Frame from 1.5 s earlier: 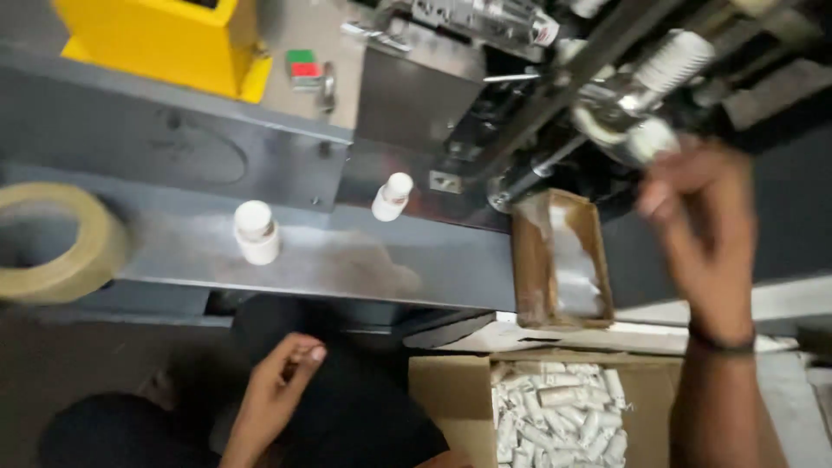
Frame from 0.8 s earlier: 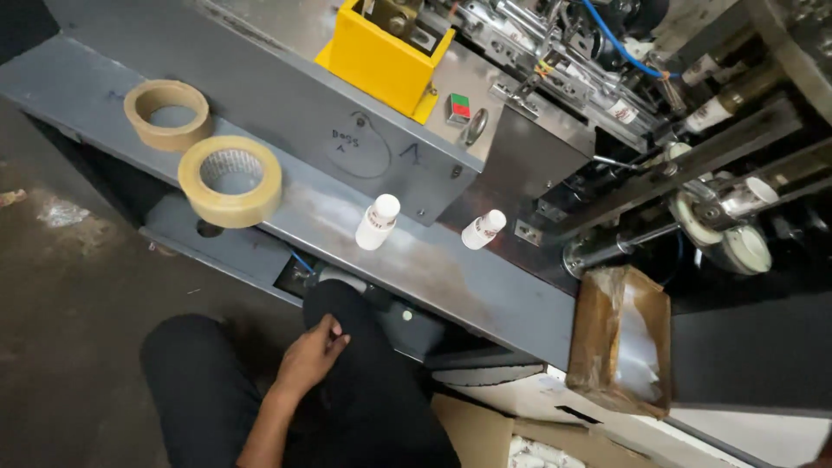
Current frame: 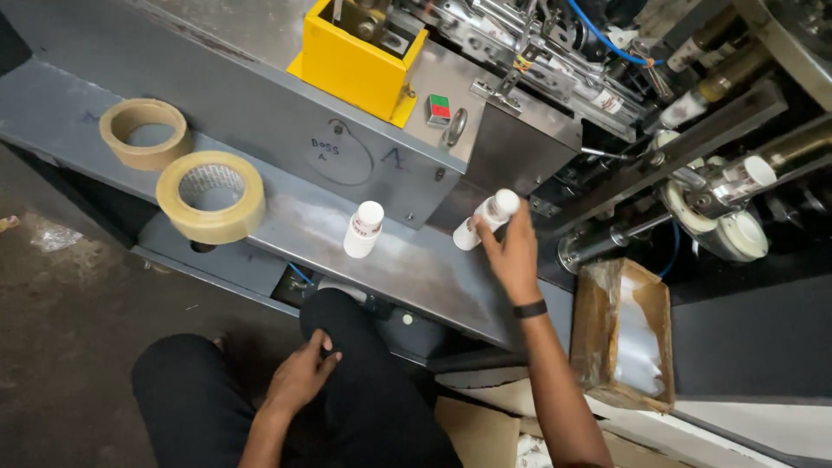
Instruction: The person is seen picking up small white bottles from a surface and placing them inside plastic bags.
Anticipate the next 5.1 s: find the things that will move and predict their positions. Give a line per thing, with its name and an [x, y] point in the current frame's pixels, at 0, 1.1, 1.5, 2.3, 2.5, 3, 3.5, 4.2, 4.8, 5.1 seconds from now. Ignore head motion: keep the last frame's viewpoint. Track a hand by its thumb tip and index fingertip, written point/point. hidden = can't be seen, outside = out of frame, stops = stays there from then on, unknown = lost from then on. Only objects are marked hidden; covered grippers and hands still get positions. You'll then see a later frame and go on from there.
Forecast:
white paper cup stack: [471, 231] [386, 246] stops
short white paper cup stack: [495, 211] [410, 223] [407, 225] [478, 237] stops
clear plastic bag: hidden hidden hidden hidden hidden [627, 290] [503, 299] [365, 352] [356, 324] [345, 360]
left hand: [338, 355]/[323, 344] [336, 356]/[323, 346] [337, 357]/[324, 347] [340, 355]/[325, 348] [339, 355]/[324, 347] [344, 352]/[327, 344] [363, 345]/[349, 324] [328, 340]/[340, 362] [355, 349]/[351, 345] [380, 381]/[371, 379]
right hand: [475, 223]/[498, 201] [394, 242]/[413, 200] [394, 244]/[409, 201] [540, 257]/[570, 226] [635, 289]/[646, 281] [633, 290]/[639, 293] [515, 320]/[508, 321] [401, 340]/[408, 332] [390, 370]/[388, 376] [385, 402]/[386, 399]

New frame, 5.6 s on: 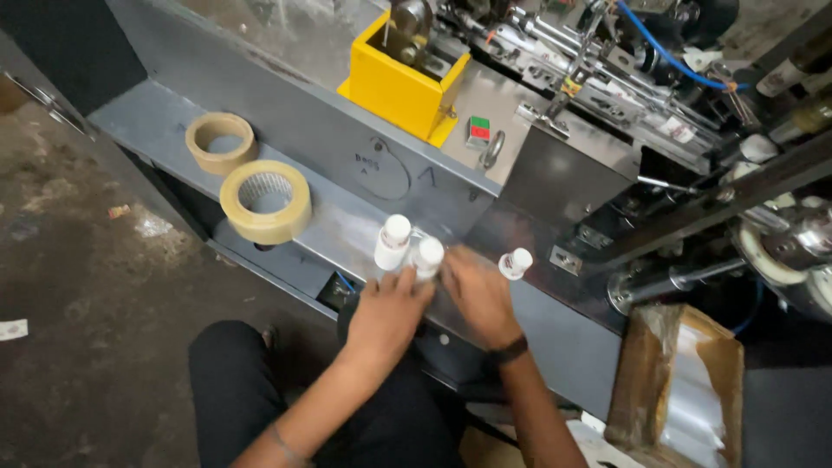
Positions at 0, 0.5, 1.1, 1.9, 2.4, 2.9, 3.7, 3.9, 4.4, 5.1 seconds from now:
white paper cup stack: [425, 259] [446, 355] [423, 400] hidden hidden hidden hidden hidden hidden hidden
short white paper cup stack: [516, 264] [516, 264] [516, 264] [516, 264] [516, 264] [516, 264] [513, 262] [454, 281] [422, 265] [419, 263]
clear plastic bag: [425, 256] [451, 351] [422, 398] hidden hidden hidden hidden hidden hidden hidden
white paper cup stack: hidden hidden hidden outside outside [727, 227] [521, 251] [459, 276] [424, 261] [422, 259]
left hand: [415, 305]/[423, 287] [394, 358]/[385, 344] [411, 356]/[414, 315] [382, 354]/[384, 355] [358, 375]/[347, 365] [347, 367]/[338, 353] [346, 370]/[337, 354] [346, 372]/[336, 356] [342, 381]/[334, 359] [344, 390]/[332, 383]
right hand: [445, 271]/[445, 260] [355, 406]/[368, 392] [412, 345]/[411, 342] [646, 419]/[639, 387] [824, 234]/outside [668, 244]/[709, 211] [504, 268]/[527, 252] [448, 289]/[472, 265] [409, 287]/[431, 250] [405, 286]/[432, 246]

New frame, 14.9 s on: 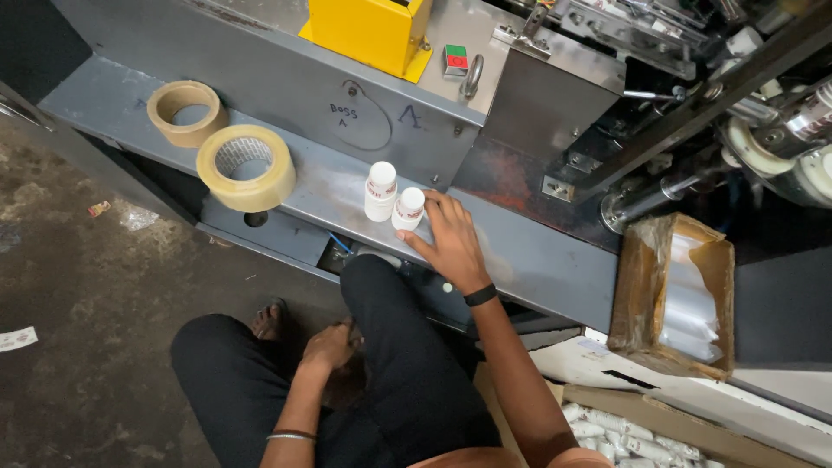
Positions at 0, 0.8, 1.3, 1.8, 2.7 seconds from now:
left hand: [360, 339]/[351, 322] [377, 334]/[372, 329] unknown

